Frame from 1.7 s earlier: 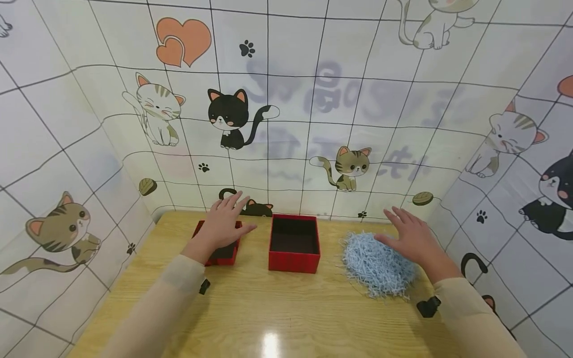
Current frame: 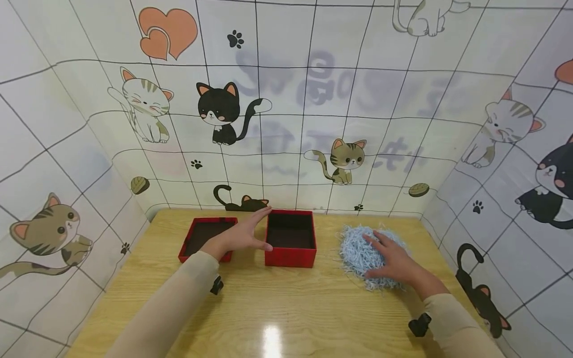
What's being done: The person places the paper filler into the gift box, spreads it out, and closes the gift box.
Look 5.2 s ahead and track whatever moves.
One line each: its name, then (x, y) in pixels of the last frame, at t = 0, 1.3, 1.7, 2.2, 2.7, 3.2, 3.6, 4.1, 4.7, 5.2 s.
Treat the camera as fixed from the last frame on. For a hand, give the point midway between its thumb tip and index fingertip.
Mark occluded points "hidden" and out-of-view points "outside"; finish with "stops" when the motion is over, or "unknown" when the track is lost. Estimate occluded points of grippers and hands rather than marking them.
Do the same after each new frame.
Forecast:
light blue shredded paper filler: (372, 257) (371, 250) (373, 240) (371, 229) (358, 218) (338, 212) (322, 211) (301, 216) (290, 224) (284, 230)
right hand: (368, 256) (382, 245) (384, 236) (382, 226) (371, 215) (351, 206) (335, 205) (313, 210) (303, 219) (294, 226)

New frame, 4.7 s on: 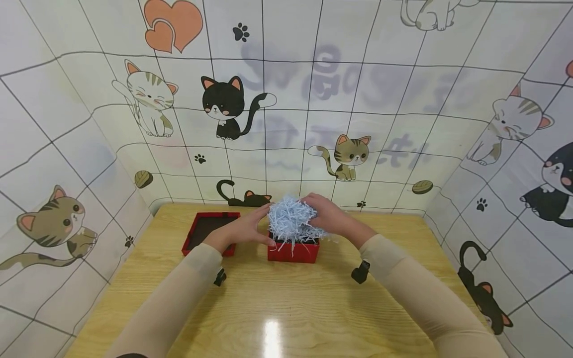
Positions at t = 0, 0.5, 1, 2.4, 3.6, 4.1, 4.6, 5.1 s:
right hand: (306, 214) (296, 221) (292, 230) (297, 212) (319, 216) (315, 221) (313, 220) (296, 221)

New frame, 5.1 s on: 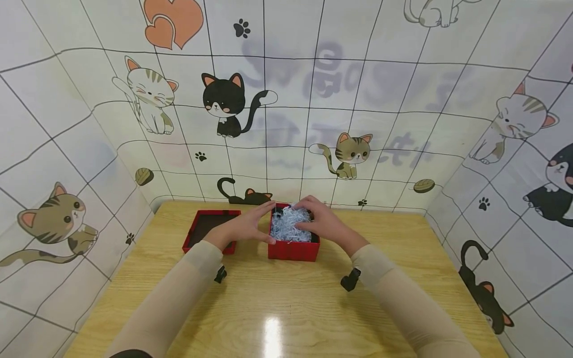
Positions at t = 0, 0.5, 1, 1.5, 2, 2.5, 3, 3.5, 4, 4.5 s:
right hand: (296, 219) (284, 223) (284, 225) (284, 224) (289, 213) (284, 227) (281, 229) (282, 228) (302, 214) (308, 215)

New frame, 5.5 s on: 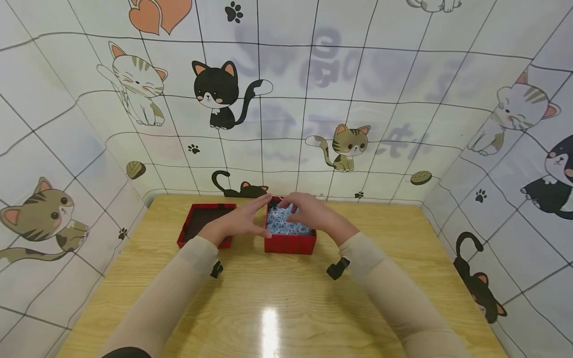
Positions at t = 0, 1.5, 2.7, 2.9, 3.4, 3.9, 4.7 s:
right hand: (286, 215) (286, 221) (281, 224) (278, 225) (283, 220) (289, 222) (278, 219)

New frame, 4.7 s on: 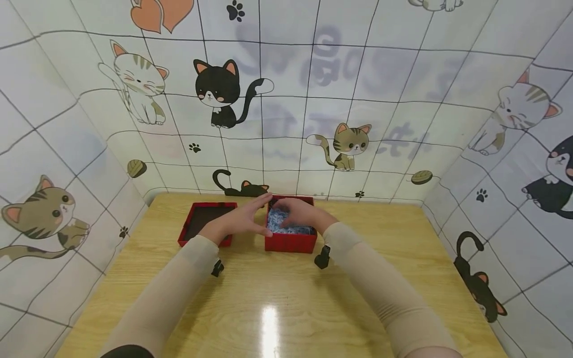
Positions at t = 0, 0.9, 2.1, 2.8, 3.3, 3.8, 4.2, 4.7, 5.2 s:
right hand: (278, 218) (286, 225) (277, 225) (282, 219) (280, 223) (289, 219) (289, 222) (291, 221) (294, 208)

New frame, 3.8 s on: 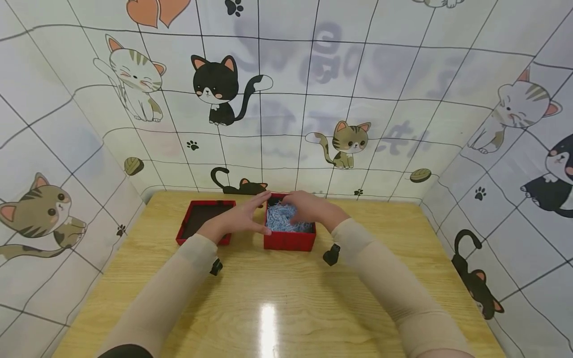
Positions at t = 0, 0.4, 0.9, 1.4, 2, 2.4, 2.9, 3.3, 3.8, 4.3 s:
left hand: (275, 212) (275, 211) (275, 212) (275, 211) (258, 207) (237, 207) (210, 206) (196, 208) (193, 219) (189, 227)
right hand: (288, 217) (288, 220) (290, 219) (293, 206) (282, 206) (262, 208) (234, 216) (225, 219) (227, 224) (228, 227)

